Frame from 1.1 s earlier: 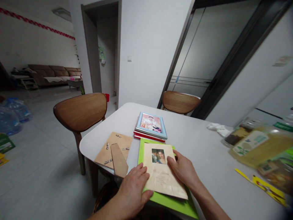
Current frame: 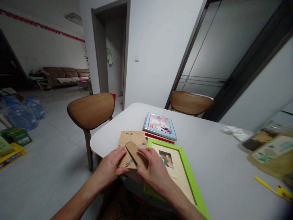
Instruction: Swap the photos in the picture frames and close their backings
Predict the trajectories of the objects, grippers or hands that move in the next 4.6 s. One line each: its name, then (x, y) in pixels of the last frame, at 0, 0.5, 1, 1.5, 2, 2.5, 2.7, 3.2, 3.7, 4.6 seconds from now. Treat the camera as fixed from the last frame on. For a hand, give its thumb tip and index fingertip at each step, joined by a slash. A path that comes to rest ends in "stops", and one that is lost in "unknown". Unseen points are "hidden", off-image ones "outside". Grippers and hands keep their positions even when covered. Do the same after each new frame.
green picture frame: (171, 174) (171, 174) (171, 174) (168, 165) (169, 168) (168, 168) (167, 167) (168, 166) (168, 169) (173, 171)
brown backing board with stand: (131, 150) (169, 168) (170, 168) (167, 166) (167, 168) (167, 167) (166, 159) (166, 157) (165, 169) (171, 170)
left hand: (126, 169)/(127, 152) (167, 196)/(164, 176) (162, 187)/(165, 177) (163, 205)/(159, 186) (162, 207)/(158, 187) (163, 208)/(158, 187) (163, 208)/(158, 187) (164, 209)/(158, 186) (164, 209)/(157, 189) (166, 193)/(161, 170)
right hand: (141, 166)/(137, 150) (188, 194)/(180, 179) (184, 194)/(177, 179) (171, 197)/(162, 186) (182, 173)/(177, 165) (177, 170)/(172, 163) (161, 167)/(155, 162) (155, 169)/(151, 165) (160, 145)/(161, 149) (187, 170)/(188, 170)

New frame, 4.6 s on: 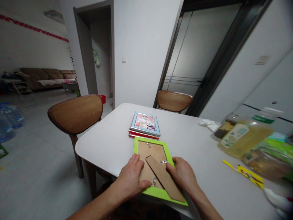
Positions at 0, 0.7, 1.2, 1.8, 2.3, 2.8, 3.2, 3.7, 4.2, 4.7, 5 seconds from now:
green picture frame: (154, 164) (148, 154) (149, 160) (187, 152) (183, 146) (184, 149) stops
photo of woman in pale dress with cream back: hidden hidden (149, 160) (187, 151) (183, 146) (184, 148) stops
light blue picture frame: (145, 122) (145, 122) (145, 122) (145, 122) (145, 122) (147, 122) (150, 133) (140, 161) (143, 164) stops
pink portrait photo with cream back: (145, 122) (145, 122) (145, 122) (145, 122) (145, 122) (147, 122) (148, 133) hidden hidden hidden hidden
left hand: (149, 186)/(145, 166) (151, 148)/(148, 136) (142, 167)/(142, 151) (173, 151)/(173, 147) (169, 143)/(168, 136) (140, 136)/(141, 130) (146, 131)/(142, 122) (133, 159)/(135, 143) (127, 162)/(126, 145) stops
right hand: (169, 162)/(170, 162) (153, 151)/(149, 139) (162, 170)/(163, 158) (205, 156)/(203, 153) (193, 148)/(193, 143) (163, 129)/(160, 127) (155, 143)/(153, 136) (138, 191)/(131, 175) (131, 187)/(123, 174) (154, 161)/(151, 158) (151, 160)/(149, 156)

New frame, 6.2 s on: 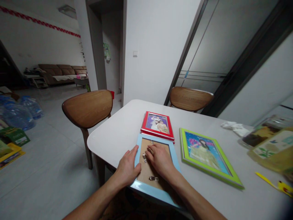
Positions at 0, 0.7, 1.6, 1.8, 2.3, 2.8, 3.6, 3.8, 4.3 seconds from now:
light blue picture frame: (157, 165) (157, 166) (158, 169) (158, 168) (165, 167) (163, 168) (161, 169) stops
brown backing board with stand: (155, 165) (156, 166) (129, 149) (121, 150) (117, 150) stops
pink portrait photo with cream back: hidden hidden (158, 166) (158, 166) (163, 165) (144, 153) (135, 156) (136, 154) (154, 151)
left hand: (139, 163)/(138, 146) (139, 163)/(138, 146) (121, 142)/(120, 146) (113, 143)/(111, 145) (145, 168)/(142, 148) (141, 162)/(141, 145) (130, 179)/(139, 164) (132, 173)/(139, 162) (143, 157)/(146, 150)
right hand: (148, 150)/(147, 151) (156, 155)/(155, 150) (169, 158)/(170, 149) (175, 166)/(176, 155) (182, 162)/(183, 150) (180, 162)/(183, 151) (174, 163)/(175, 156) (173, 165)/(172, 157) (170, 154)/(167, 146)

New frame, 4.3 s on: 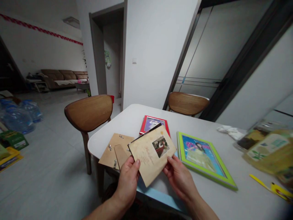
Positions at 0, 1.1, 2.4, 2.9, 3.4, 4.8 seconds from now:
light blue picture frame: (161, 193) (161, 193) (161, 193) (161, 193) (161, 193) (160, 168)
brown backing board with stand: (118, 152) (118, 152) (118, 152) (119, 153) (155, 162) (161, 165)
pink portrait photo with cream back: (152, 153) (161, 169) (157, 168) (156, 165) hidden hidden
left hand: (141, 157)/(144, 152) (152, 203)/(153, 173) (132, 192)/(137, 165) (108, 165)/(115, 156) (141, 171)/(147, 163) (157, 206)/(153, 183)
right hand: (166, 156)/(164, 148) (172, 154)/(174, 147) (162, 161)/(161, 158) (151, 166)/(150, 157) (170, 177)/(166, 161) (174, 165)/(170, 164)

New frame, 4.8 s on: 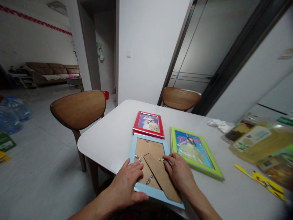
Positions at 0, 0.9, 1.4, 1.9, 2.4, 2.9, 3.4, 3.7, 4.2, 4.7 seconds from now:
light blue picture frame: (152, 164) (151, 164) (151, 164) (150, 163) (150, 166) (149, 167) (164, 158) (181, 148) (197, 145) (197, 149)
brown backing board with stand: (152, 163) (151, 162) (150, 160) (150, 156) (149, 164) (149, 164) (162, 155) hidden hidden hidden
pink portrait photo with cream back: hidden hidden hidden hidden hidden hidden hidden (185, 147) (198, 144) (197, 147)
left hand: (148, 203)/(144, 180) (147, 201)/(142, 184) (148, 202)/(143, 183) (147, 202)/(142, 184) (148, 204)/(142, 183) (150, 208)/(147, 183) (157, 193)/(153, 183) (181, 163)/(170, 146) (181, 151)/(180, 141) (155, 138)/(155, 128)
right hand: (166, 160)/(162, 159) (154, 178)/(148, 176) (147, 172)/(141, 167) (140, 163)/(136, 164) (147, 141)/(148, 144) (149, 138)/(150, 141) (170, 165)/(163, 161) (183, 157)/(180, 147) (214, 147)/(214, 143) (184, 138)/(181, 133)

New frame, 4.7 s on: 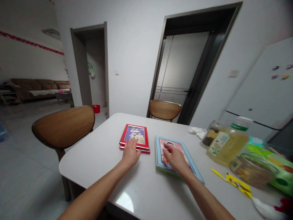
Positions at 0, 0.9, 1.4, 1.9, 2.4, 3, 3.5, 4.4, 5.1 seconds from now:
red picture frame: (135, 136) (126, 151) (121, 187) (130, 180) (129, 179) (130, 180) (130, 179) (129, 179) (129, 181)
brown backing board with stand: hidden hidden (123, 183) (131, 179) stops
left hand: (140, 151)/(139, 141) (128, 149)/(124, 136) (112, 176)/(115, 157) (113, 178)/(112, 158) (113, 176)/(116, 160) (114, 177)/(116, 160) (114, 177)/(115, 161) stops
right hand: (164, 149)/(163, 144) (138, 154)/(137, 149) outside/(100, 207) (108, 207)/(102, 200) (140, 192)/(139, 189) (142, 170)/(141, 169) (119, 166)/(120, 171) (131, 196)/(124, 190) (134, 182)/(131, 170)

